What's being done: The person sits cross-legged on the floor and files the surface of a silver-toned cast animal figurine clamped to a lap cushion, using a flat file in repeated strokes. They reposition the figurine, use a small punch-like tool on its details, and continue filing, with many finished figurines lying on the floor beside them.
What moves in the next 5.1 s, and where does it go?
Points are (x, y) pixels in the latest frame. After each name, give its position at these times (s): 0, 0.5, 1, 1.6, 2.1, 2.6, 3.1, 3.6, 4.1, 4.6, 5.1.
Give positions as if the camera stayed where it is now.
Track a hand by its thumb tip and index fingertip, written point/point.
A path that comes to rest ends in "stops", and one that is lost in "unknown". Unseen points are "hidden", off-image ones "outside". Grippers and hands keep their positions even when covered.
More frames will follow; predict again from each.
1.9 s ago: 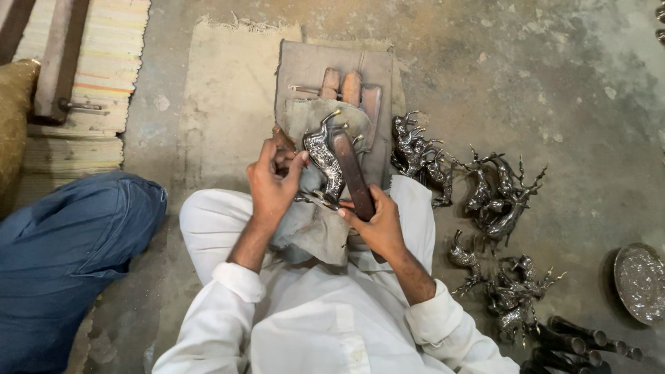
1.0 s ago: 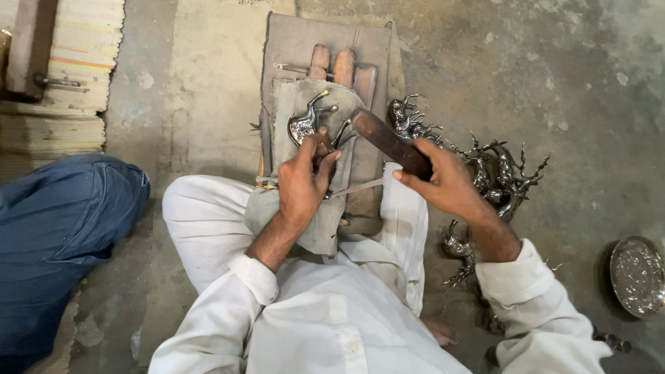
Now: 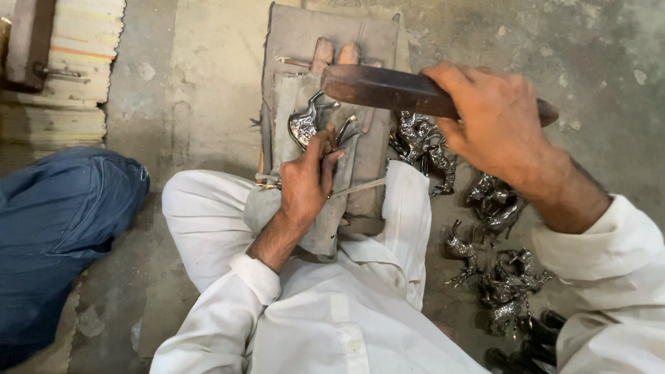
long dark wooden striking stick: (436, 97) (446, 98) (462, 106) (457, 102) (448, 103) (444, 102) (444, 101) (457, 127) (471, 136) (469, 150) (461, 147)
small engraving chisel: (329, 138) (335, 144) (333, 145) (336, 142) (338, 144) (340, 146) (343, 152) (345, 161) (339, 168) stops
left hand: (336, 152)/(327, 132) (342, 156)/(332, 138) (342, 157)/(332, 140) (338, 159)/(333, 137) (341, 160)/(334, 140) (342, 163)/(337, 143) (342, 168)/(339, 149) (333, 177)/(344, 158) (329, 184)/(344, 166) stops
right hand: (435, 115)/(423, 79) (444, 114)/(433, 87) (445, 115)/(435, 88) (448, 113)/(438, 86) (447, 117)/(437, 91) (446, 116)/(435, 98) (448, 124)/(438, 102) (459, 136)/(447, 115) (463, 140)/(449, 122) (464, 150)/(448, 138) (463, 150)/(451, 133)

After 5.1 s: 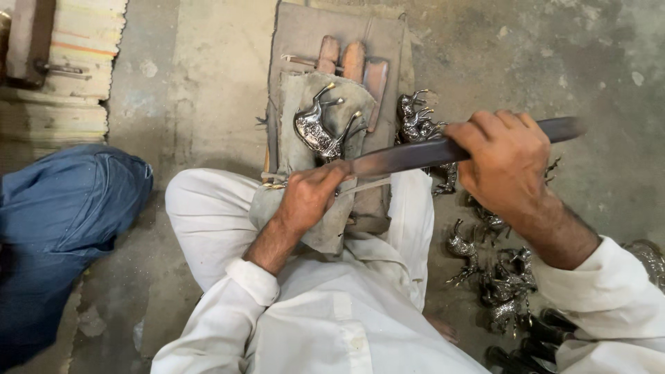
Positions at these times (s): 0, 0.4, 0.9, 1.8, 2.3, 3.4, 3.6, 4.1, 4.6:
long dark wooden striking stick: (464, 146) (489, 121) (481, 139) (438, 134) (437, 99) (456, 110) (448, 111) (447, 112) (454, 121)
small engraving chisel: (346, 168) (346, 160) (347, 164) (338, 133) (337, 136) (343, 137) (324, 130) (343, 144) (348, 144)
left hand: (331, 183)/(346, 166) (329, 177)/(342, 153) (334, 178)/(346, 160) (342, 149)/(335, 128) (344, 151)/(334, 135) (341, 157)/(340, 130) (340, 153)/(327, 130) (343, 162)/(341, 136) (347, 163)/(343, 138)
right hand: (466, 150)/(455, 133) (470, 129)/(482, 109) (465, 147)/(448, 127) (430, 147)/(432, 121) (438, 120)/(428, 85) (449, 122)/(436, 95) (448, 127)/(437, 98) (446, 123)/(445, 98) (456, 132)/(449, 107)

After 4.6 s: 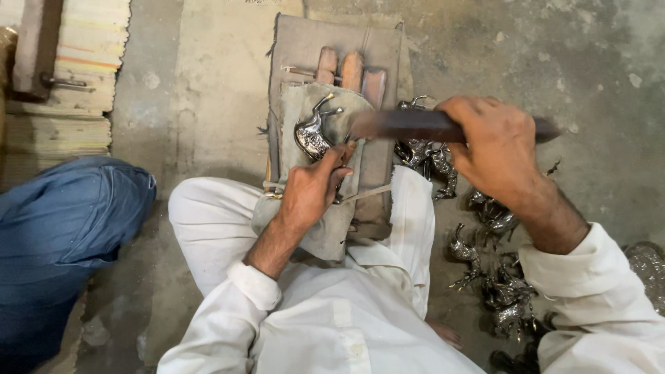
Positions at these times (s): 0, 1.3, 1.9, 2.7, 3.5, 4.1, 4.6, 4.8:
silver deer figurine: (317, 142) (317, 142) (317, 142) (317, 142) (317, 142) (317, 142) (318, 140) (337, 144)
long dark wooden striking stick: (453, 127) (468, 138) (450, 149) (438, 217) hidden hidden hidden hidden
small engraving chisel: (348, 151) (346, 149) (320, 147) (246, 152) (280, 178) (308, 174) (296, 178) (299, 184)
thin grey strap: (361, 194) (361, 194) (361, 194) (361, 194) (345, 198) (335, 191) (318, 190) (325, 190)
left hand: (347, 169)/(343, 145) (342, 163)/(344, 145) (335, 155)/(324, 140) (268, 164)/(251, 148) (290, 187)/(286, 180) (308, 191)/(311, 172) (310, 198)/(300, 184) (320, 205)/(304, 188)
right hand: (455, 137)/(447, 113) (449, 134)/(462, 118) (445, 166)/(456, 135) (421, 207)/(429, 207) (363, 195)/(369, 181) (347, 178)/(359, 165) (320, 149)/(318, 108) (327, 145)/(357, 107)

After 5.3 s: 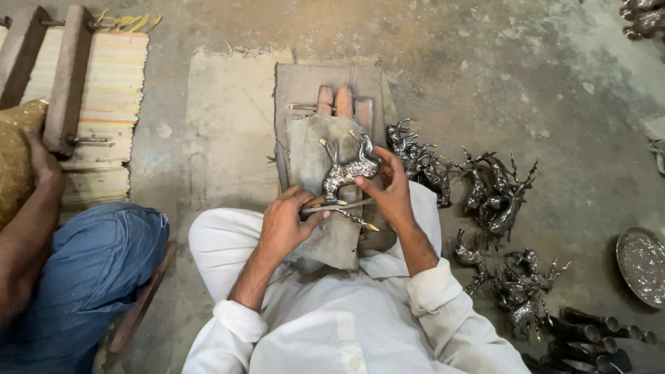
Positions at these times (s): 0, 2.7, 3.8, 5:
silver deer figurine: (350, 171) (338, 161) stops
long dark wooden striking stick: hidden (441, 250) (438, 263) (424, 177)
small engraving chisel: (309, 208) (289, 217) (293, 164) (331, 179)
left hand: (327, 214)/(315, 201) (309, 225)/(296, 211) (309, 182)/(300, 163) (324, 190)/(338, 176)
right hand: (352, 179)/(375, 146) (630, 370)/(629, 334) (426, 258)/(450, 241) (434, 183)/(425, 159)

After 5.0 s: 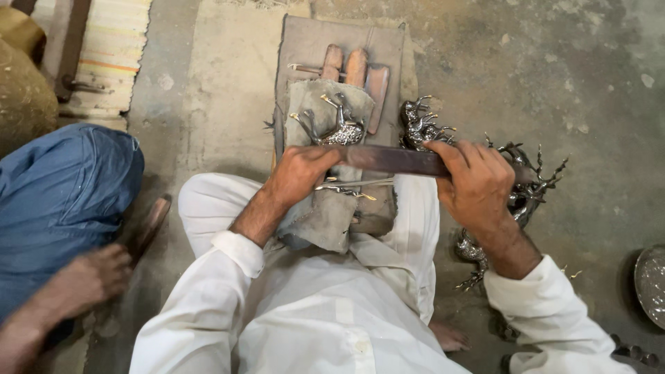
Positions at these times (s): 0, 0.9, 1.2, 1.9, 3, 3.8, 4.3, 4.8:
long dark wooden striking stick: (436, 164) (449, 150) (448, 150) (445, 137) (444, 141) (422, 143) (449, 166) (452, 157)
small engraving chisel: (337, 155) (343, 153) (335, 158) (337, 151) (328, 149) (330, 134) (342, 154) (342, 149)
left hand: (328, 166)/(344, 153) (331, 161)/(339, 148) (334, 163)/(337, 151) (326, 161)/(335, 145) (321, 164)/(329, 148) (335, 152)/(332, 133) (335, 165)/(347, 153) (332, 159)/(342, 146)
right hand: (446, 173)/(440, 145) (457, 163)/(451, 136) (454, 160)/(445, 137) (448, 152)/(446, 124) (446, 151)/(436, 122) (414, 168)/(424, 147) (442, 163)/(439, 142) (448, 167)/(442, 138)

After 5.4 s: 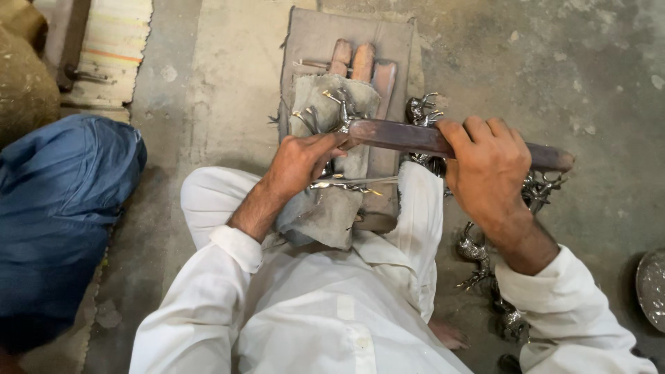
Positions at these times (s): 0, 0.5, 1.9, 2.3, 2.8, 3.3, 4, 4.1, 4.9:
long dark wooden striking stick: (459, 144) (458, 143) (402, 82) (430, 95) (398, 81) (406, 87) (429, 98) (413, 95) (431, 105)
small engraving chisel: (346, 138) (345, 141) (314, 137) (319, 139) (313, 143) (315, 144) (319, 150) (321, 151) (320, 158)
left hand: (335, 153)/(344, 137) (336, 155)/(342, 137) (326, 157)/(313, 134) (328, 157)/(315, 137) (328, 159)/(312, 145) (329, 163)/(314, 147) (325, 166)/(320, 146) (325, 167)/(320, 145) (322, 173)/(320, 154)
right hand: (454, 152)/(449, 124) (453, 153)/(447, 124) (413, 109)/(397, 72) (420, 109)/(402, 79) (407, 102)/(396, 75) (409, 106)/(392, 77) (420, 111)/(402, 85) (417, 110)/(401, 85) (424, 121)/(403, 94)

